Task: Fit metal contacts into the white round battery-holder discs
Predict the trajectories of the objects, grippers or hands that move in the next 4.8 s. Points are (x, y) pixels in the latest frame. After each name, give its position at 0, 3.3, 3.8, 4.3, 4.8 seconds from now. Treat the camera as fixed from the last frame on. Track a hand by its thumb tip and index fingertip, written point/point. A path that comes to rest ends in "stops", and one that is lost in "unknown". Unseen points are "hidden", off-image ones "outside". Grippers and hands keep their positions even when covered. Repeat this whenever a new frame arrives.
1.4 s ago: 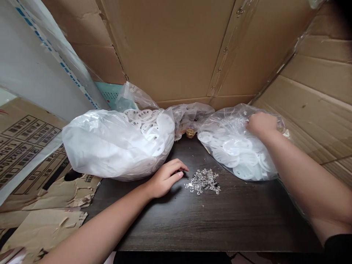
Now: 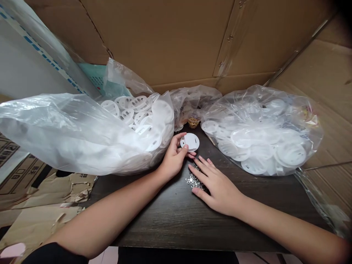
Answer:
white round battery-holder disc: (190, 142) (187, 151) (187, 150) (188, 149) (189, 144)
left hand: (191, 144)/(186, 135) (183, 151)/(185, 145) (183, 152)/(183, 144) (186, 150)/(184, 142) (186, 145)/(184, 137)

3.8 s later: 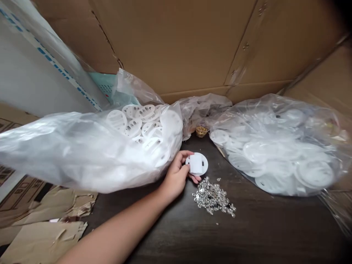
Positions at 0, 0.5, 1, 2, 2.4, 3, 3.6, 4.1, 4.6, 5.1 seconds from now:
white round battery-holder disc: (197, 164) (198, 163) (199, 157) (206, 155) (206, 159) (206, 160) (207, 161) (206, 150) (202, 147) (199, 149)
left hand: (193, 166)/(193, 157) (196, 164)/(194, 155) (196, 158)/(194, 149) (209, 158)/(212, 144) (212, 166)/(211, 151) (209, 177)/(204, 179) (209, 160)/(201, 156) (208, 147)/(199, 149) (204, 146)/(200, 139) (198, 147)/(196, 145)

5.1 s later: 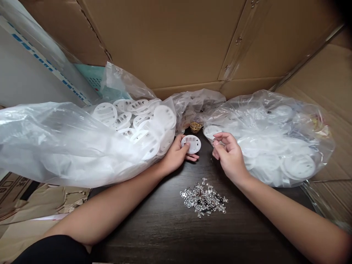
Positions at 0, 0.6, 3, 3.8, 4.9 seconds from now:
white round battery-holder disc: (191, 144) (192, 142) (199, 147) (195, 146) hidden
left hand: (191, 142)/(188, 140) (192, 144)/(193, 135) (197, 150)/(202, 136) (197, 149)/(192, 137) unknown
right hand: (211, 143)/(211, 140) (208, 142)/(203, 144) (207, 143)/(208, 150) (212, 145)/(206, 141) (210, 147)/(204, 144)

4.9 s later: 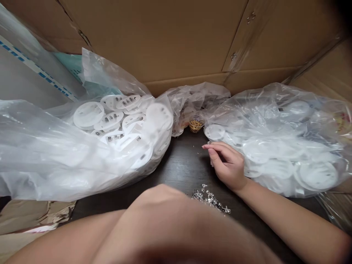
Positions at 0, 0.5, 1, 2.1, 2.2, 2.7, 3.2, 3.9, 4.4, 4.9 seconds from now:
white round battery-holder disc: hidden hidden (180, 218) (189, 161) (190, 162) (192, 164) (193, 165) (198, 159) (201, 155) (201, 157)
small metal battery contact: (209, 143) (210, 143) (209, 145) (201, 158) (201, 157) hidden hidden (202, 148) stops
right hand: (211, 151)/(205, 148) (210, 151)/(204, 146) (206, 154)/(205, 150) (203, 166)/(200, 167) (203, 166)/(199, 165) (205, 159)/(196, 152) (202, 158)/(197, 153) (205, 152)/(204, 148) (206, 150)/(203, 145) (207, 151)/(202, 145)

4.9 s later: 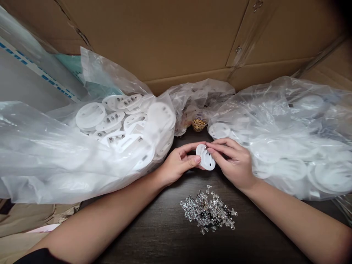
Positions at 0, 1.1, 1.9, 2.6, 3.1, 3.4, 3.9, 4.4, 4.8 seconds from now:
white round battery-holder disc: (205, 157) (203, 156) (203, 155) (203, 156) (201, 155) (201, 153) (200, 153) (198, 151) (198, 151)
left hand: (202, 159)/(207, 144) (199, 153)/(205, 143) (199, 153)/(204, 142) (200, 154)/(205, 143) (199, 151)/(204, 143) (196, 148)/(202, 142) (196, 147)/(202, 141) (193, 145)/(200, 140) (192, 144)/(199, 140)
right hand: (211, 150)/(206, 144) (211, 155)/(207, 151) (210, 153)/(207, 146) (209, 152)/(211, 151) (207, 152)/(209, 152) (210, 152)/(207, 150) (212, 155)/(204, 150) (207, 160)/(200, 147) (207, 160)/(202, 147)

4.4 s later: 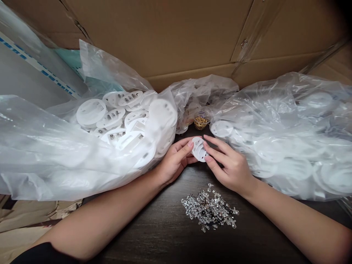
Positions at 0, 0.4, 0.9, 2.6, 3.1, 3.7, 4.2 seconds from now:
white round battery-holder disc: (200, 149) (200, 149) (200, 150) (206, 175) (201, 164) (196, 158) (194, 162)
thin wooden stick: hidden hidden hidden (226, 146) (220, 145) (220, 150) (218, 169)
left hand: (195, 143)/(202, 138) (194, 142)/(201, 138) (194, 142)/(200, 140) (210, 166)/(213, 166) (206, 154)/(207, 154) (195, 154)/(201, 146) (199, 150)/(206, 153)
right hand: (208, 159)/(202, 145) (209, 159)/(204, 145) (212, 153)/(204, 147) (285, 148)/(274, 145) (230, 152)/(225, 151) (225, 156)/(227, 159) (232, 176)/(235, 183)

